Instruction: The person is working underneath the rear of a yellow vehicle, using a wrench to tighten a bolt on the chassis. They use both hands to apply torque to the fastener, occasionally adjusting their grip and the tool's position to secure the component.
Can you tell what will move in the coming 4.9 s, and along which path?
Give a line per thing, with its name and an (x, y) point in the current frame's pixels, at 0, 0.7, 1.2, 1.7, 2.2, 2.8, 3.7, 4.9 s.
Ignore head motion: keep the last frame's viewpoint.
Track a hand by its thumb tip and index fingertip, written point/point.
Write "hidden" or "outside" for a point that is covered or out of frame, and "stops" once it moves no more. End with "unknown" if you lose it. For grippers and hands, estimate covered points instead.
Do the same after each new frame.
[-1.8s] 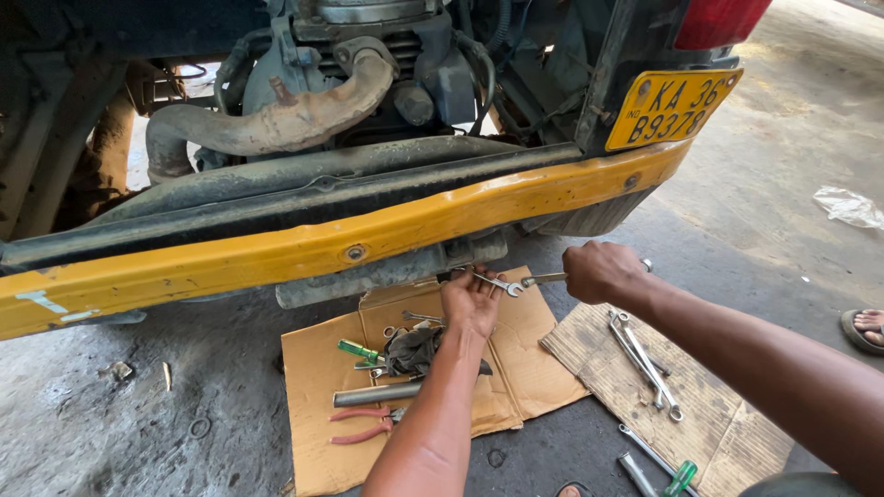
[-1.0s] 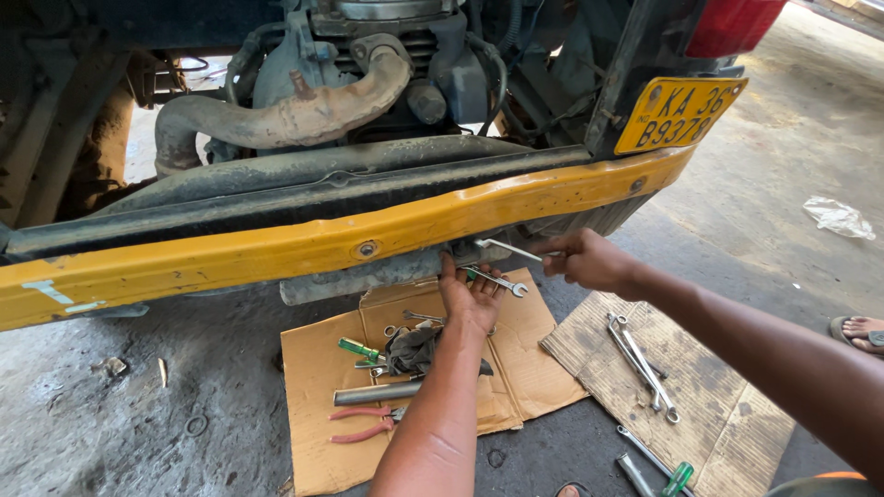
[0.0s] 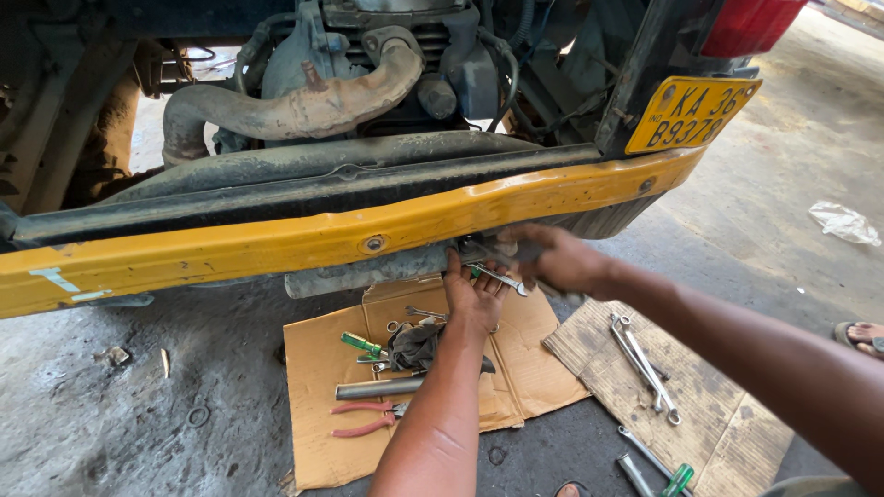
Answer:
long ring spanner: (522, 257) (534, 264) (512, 254) (513, 256) (514, 255) (519, 253) (525, 273) (514, 275)
left hand: (449, 250)/(478, 255) (450, 252)/(480, 258) (446, 252)/(478, 256) (448, 251)/(480, 255) (447, 252)/(478, 257) (449, 252)/(474, 261) (446, 252)/(477, 259) (456, 267)/(476, 261)
right hand: (517, 272)/(507, 244) (522, 248)/(534, 281) (501, 242)/(517, 245) (496, 243)/(522, 256) (493, 240)/(512, 242) (505, 246)/(520, 271) (517, 267)/(527, 287) (519, 310)/(531, 281)

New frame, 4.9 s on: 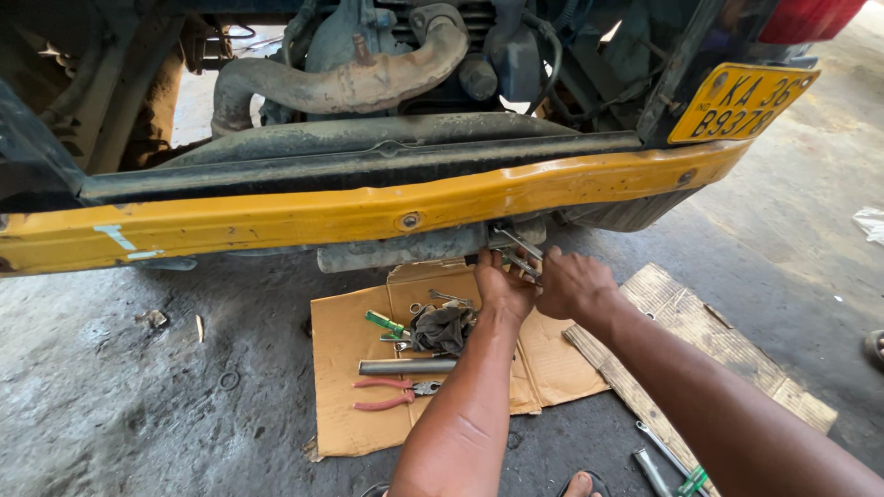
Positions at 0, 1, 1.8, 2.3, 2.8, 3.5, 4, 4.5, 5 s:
long ring spanner: (546, 260) (550, 256) (556, 247) (558, 235) (566, 239) (561, 248) (566, 250) (560, 247) (560, 244)
left hand: (485, 249)/(505, 245) (484, 247)/(502, 238) (484, 251)/(501, 236) (485, 252)/(497, 249) (487, 252)/(501, 246) (501, 226)/(506, 234) (499, 229)/(502, 232) (488, 226)/(499, 232) (488, 226)/(497, 233)
right hand: (549, 295)/(562, 267) (566, 286)/(570, 270) (588, 256)/(582, 256) (575, 231)/(558, 214) (553, 249)/(568, 249) (573, 253)/(543, 236) (572, 260)/(539, 234) (587, 262)/(584, 258) (587, 253)/(581, 245)

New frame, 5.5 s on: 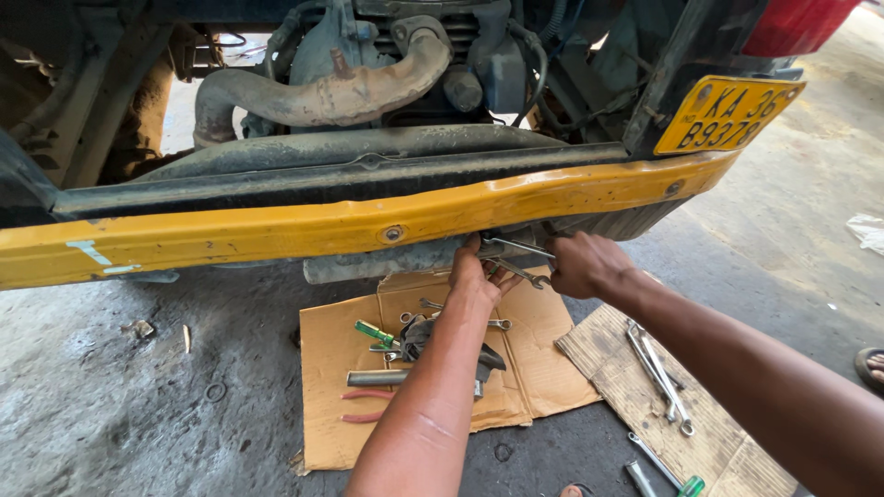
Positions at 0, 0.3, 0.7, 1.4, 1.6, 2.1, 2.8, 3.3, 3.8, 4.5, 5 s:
short open-end wrench: (517, 271) (520, 271) (517, 271) (523, 284) (512, 312) (527, 311) (527, 309) (561, 281) (560, 274) (555, 270) (531, 254)
long ring spanner: (550, 255) (547, 253) (544, 254) (547, 262) (555, 271) (553, 320) (541, 358) (516, 360) (526, 310) (535, 302) (533, 301)
left hand: (476, 234)/(486, 240) (476, 232)/(486, 238) (475, 237)/(483, 241) (498, 248)/(508, 259) (500, 280)/(508, 280) (564, 284)/(563, 298) (535, 267)/(531, 275) (493, 280)/(489, 278) (484, 266)/(483, 263) (492, 267)/(487, 261) (459, 249)/(482, 254)
right hand: (569, 274)/(565, 268) (570, 271)/(566, 268) (566, 270)/(566, 268) (560, 279)/(568, 269) (575, 289)/(574, 281) (567, 288)/(558, 282) (540, 265)/(535, 280) (557, 275)/(559, 279) (558, 269)/(555, 258) (554, 266)/(551, 255) (550, 244)/(541, 247)

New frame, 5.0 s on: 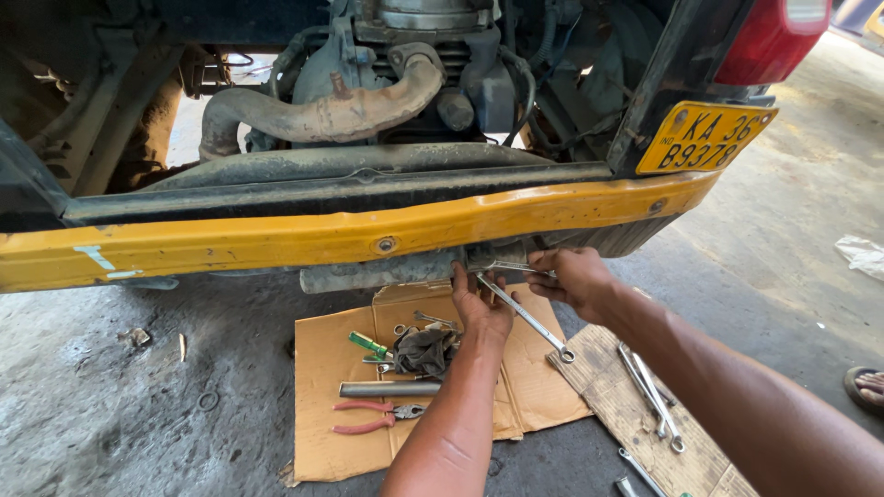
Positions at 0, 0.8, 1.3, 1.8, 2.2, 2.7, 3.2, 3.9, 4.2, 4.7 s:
short open-end wrench: (522, 269) (496, 288) (492, 280) (498, 280) (498, 285) (481, 271) (479, 282) (508, 277) stops
left hand: (455, 263)/(477, 269) (464, 260)/(483, 266) (471, 261)/(481, 263) (500, 261)/(499, 263) (495, 262)/(493, 267) (488, 264)/(493, 290) (483, 267)/(486, 282) (497, 257)/(510, 268) stops
right hand: (540, 259)/(532, 262) (500, 278)/(491, 285) (503, 272)/(497, 276) (505, 276)/(500, 279) (517, 300)/(514, 332) (516, 299)/(526, 326) (517, 299)/(526, 324) (516, 301)/(527, 326) (507, 305)/(513, 333) (509, 307)/(515, 330)

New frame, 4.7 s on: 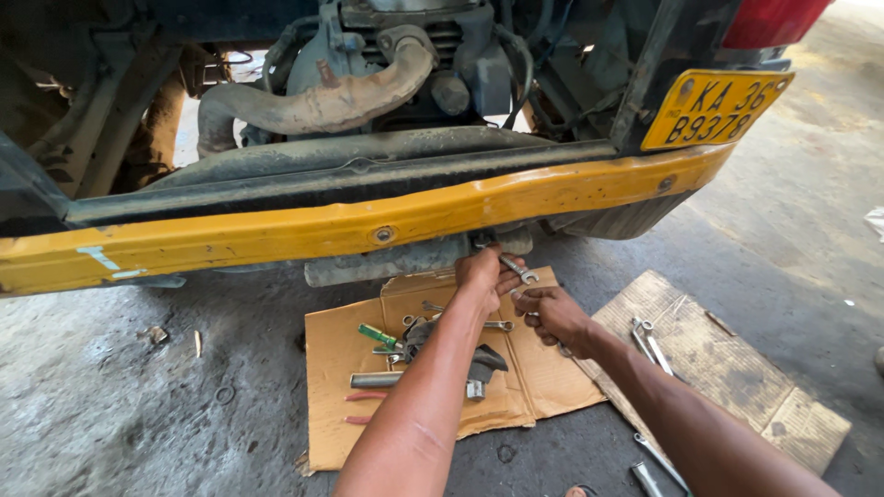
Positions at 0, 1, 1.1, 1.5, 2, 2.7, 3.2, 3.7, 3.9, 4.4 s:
short open-end wrench: (510, 262) (512, 268) (512, 269) (507, 274) (498, 274) (477, 280) (472, 289) (464, 289) (465, 287) (476, 259)
long ring spanner: (539, 311) (531, 319) (530, 317) (524, 323) (494, 321) (466, 324) (449, 335) (454, 326) (456, 322) (460, 313)
left hand: (498, 244)/(511, 255) (495, 251)/(509, 268) (495, 253)/(509, 269) (503, 249)/(510, 271) (494, 244)/(499, 270) (481, 247)/(485, 268) (475, 245)/(479, 267) stops
right hand: (513, 293)/(520, 316) (513, 329)/(528, 315) (513, 328)/(527, 315) (510, 335)/(517, 325) (478, 333)/(489, 329) (448, 312)/(447, 316) (424, 291)/(434, 305) (400, 318)/(429, 298) (413, 300)/(432, 304) (446, 309)/(439, 307)

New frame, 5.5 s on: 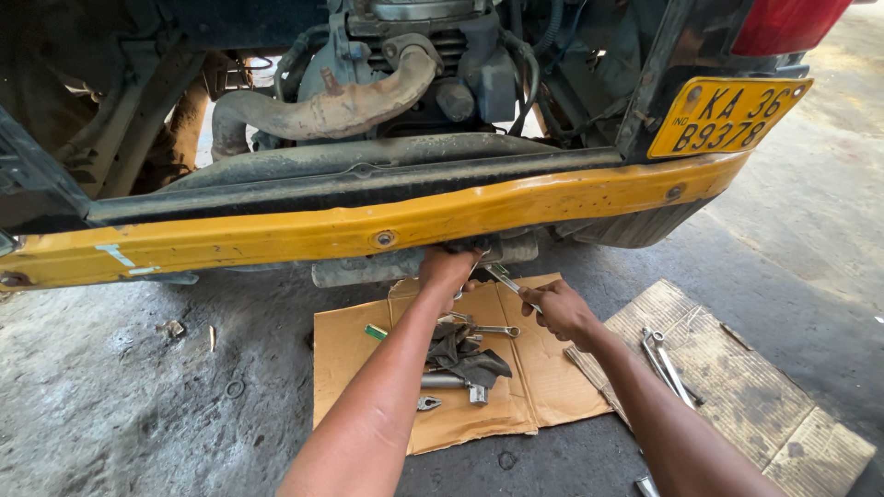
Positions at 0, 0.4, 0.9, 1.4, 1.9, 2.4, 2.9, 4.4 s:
long ring spanner: (530, 300) (529, 308) (527, 308) (529, 307) (530, 316) (525, 316) (520, 314) (498, 323)
right hand: (522, 289)/(529, 316) (513, 293)/(520, 323) (514, 293)/(517, 320) (515, 299)/(521, 308) (509, 299)/(510, 312) (512, 306)/(505, 308) (512, 354)/(528, 331) (489, 355)/(506, 344)

